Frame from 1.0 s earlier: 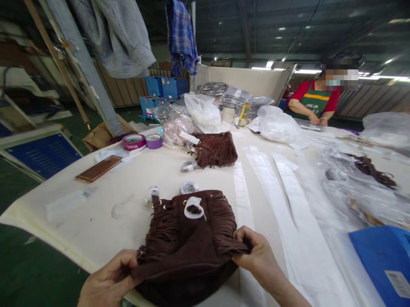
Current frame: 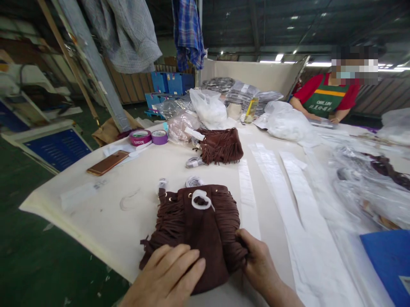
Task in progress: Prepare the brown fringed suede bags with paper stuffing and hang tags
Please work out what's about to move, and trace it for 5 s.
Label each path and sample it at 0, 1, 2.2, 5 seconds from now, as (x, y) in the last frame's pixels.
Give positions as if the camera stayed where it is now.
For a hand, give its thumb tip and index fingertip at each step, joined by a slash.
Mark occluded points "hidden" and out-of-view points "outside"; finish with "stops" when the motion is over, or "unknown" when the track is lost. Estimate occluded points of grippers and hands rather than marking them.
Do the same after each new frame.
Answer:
brown fringed suede bag: (195, 235) (198, 225) (194, 228) (192, 232)
right hand: (238, 250)/(235, 251) (235, 251)/(237, 239) (201, 269)/(195, 246) unknown

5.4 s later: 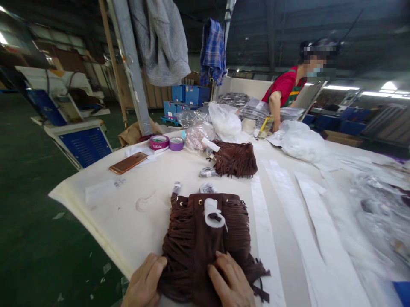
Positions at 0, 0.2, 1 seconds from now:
left hand: (151, 270)/(169, 266) (138, 274)/(152, 276) (196, 220)/(199, 214)
right hand: (208, 293)/(208, 267) (214, 281)/(208, 267) (204, 304)/(210, 268)

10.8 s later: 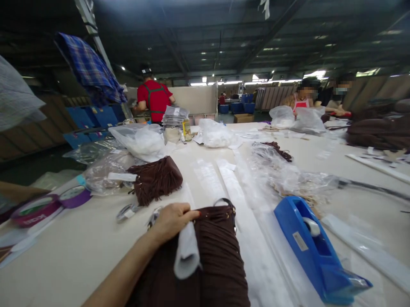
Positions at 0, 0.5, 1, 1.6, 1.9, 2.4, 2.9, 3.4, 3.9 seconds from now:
brown fringed suede bag: (192, 263) (202, 256) (198, 262) (199, 258) (201, 258) (198, 258) (198, 259) (201, 250) (197, 258)
left hand: (197, 213)/(186, 224) (203, 212)/(196, 217) stops

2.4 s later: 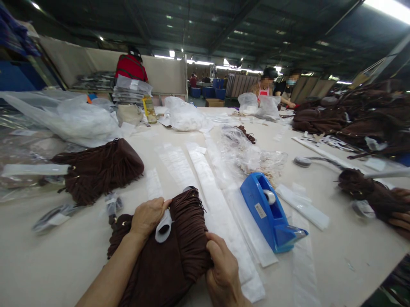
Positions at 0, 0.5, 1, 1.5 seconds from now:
brown fringed suede bag: (163, 251) (163, 251) (168, 240) (164, 248)

